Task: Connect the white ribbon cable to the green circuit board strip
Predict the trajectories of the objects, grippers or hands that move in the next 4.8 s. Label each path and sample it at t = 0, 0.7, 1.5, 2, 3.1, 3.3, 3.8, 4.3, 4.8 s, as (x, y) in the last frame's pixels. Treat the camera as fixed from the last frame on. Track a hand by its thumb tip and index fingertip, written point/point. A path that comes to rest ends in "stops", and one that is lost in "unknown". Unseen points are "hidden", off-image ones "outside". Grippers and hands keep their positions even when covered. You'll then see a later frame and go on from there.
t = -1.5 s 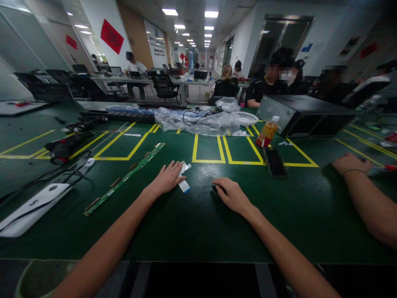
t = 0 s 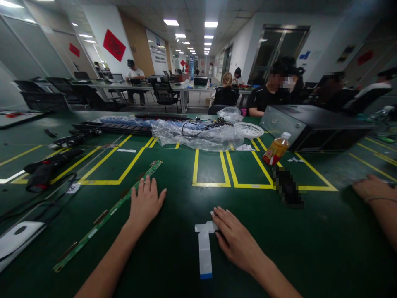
white ribbon cable: (205, 247) (201, 251) (193, 269) (192, 262) (171, 201) (150, 192) (196, 235) (200, 247) (201, 251)
green circuit board strip: (114, 209) (122, 211) (190, 226) (193, 223) (128, 218) (101, 221) (101, 224) (101, 224) (104, 222)
left hand: (165, 190)/(155, 180) (164, 194)/(156, 184) (208, 246)/(213, 221) (207, 245)/(212, 220) (168, 196)/(165, 186) (145, 188)/(138, 182) (196, 223)/(201, 206) (162, 192)/(155, 183) (148, 188)/(135, 184)
right hand: (220, 235)/(210, 215) (217, 244)/(209, 223) (209, 253)/(199, 231) (211, 248)/(206, 226) (225, 229)/(218, 215) (222, 233)/(214, 225) (219, 238)/(210, 225) (214, 247)/(206, 226) (214, 245)/(206, 225)

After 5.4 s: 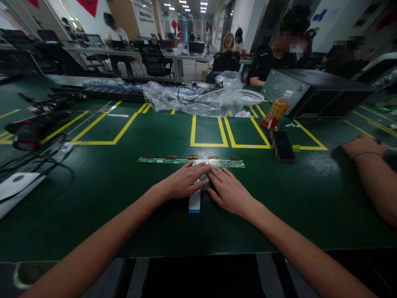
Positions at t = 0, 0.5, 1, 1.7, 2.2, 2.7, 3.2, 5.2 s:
white ribbon cable: (195, 197) (196, 197) (198, 194) (146, 149) (203, 186) (201, 188) (201, 195) hidden
green circuit board strip: (191, 162) (192, 163) (192, 162) (98, 168) (98, 168) (100, 166) (180, 159) hidden
left hand: (206, 182)/(212, 167) (205, 184)/(214, 168) (203, 181)/(211, 168) (144, 144)/(132, 140) (200, 173)/(202, 159) (140, 144)/(127, 142) (202, 174)/(204, 160) unknown
right hand: (208, 189)/(205, 173) (207, 188)/(206, 171) (220, 172)/(213, 167) (218, 175)/(212, 173) (212, 186)/(206, 171) (212, 183)/(205, 170) (211, 185)/(204, 175) (220, 173)/(215, 172)

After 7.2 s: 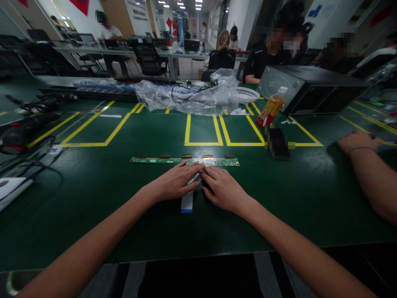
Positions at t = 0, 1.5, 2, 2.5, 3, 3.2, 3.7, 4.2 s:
white ribbon cable: (188, 198) (127, 149) (196, 191) (193, 186) (192, 188) (190, 187) (184, 197) (185, 198)
green circuit board strip: (185, 161) (70, 171) (75, 169) (73, 170) (86, 164) (138, 148) (188, 158) (187, 159)
left hand: (199, 182)/(206, 166) (128, 145)/(131, 139) (199, 183)/(204, 165) (128, 142)/(113, 143) (132, 142)/(122, 145) (165, 153)/(163, 144) (201, 182)/(205, 168) (200, 184)/(206, 168)
right hand: (204, 188)/(199, 174) (213, 173)/(206, 172) (207, 182)/(201, 167) (205, 183)/(199, 167) (207, 183)/(201, 170) (205, 186)/(200, 171) (202, 186)/(200, 172) (201, 186)/(200, 171)

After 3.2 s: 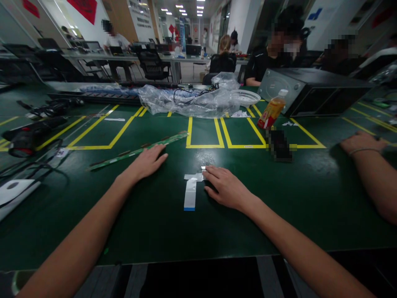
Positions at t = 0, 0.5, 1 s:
white ribbon cable: (191, 190) (186, 199) (187, 200)
green circuit board strip: (141, 151) (189, 161) (188, 162)
left hand: (167, 155)/(165, 146) (202, 185)/(207, 170) (202, 187)/(207, 170)

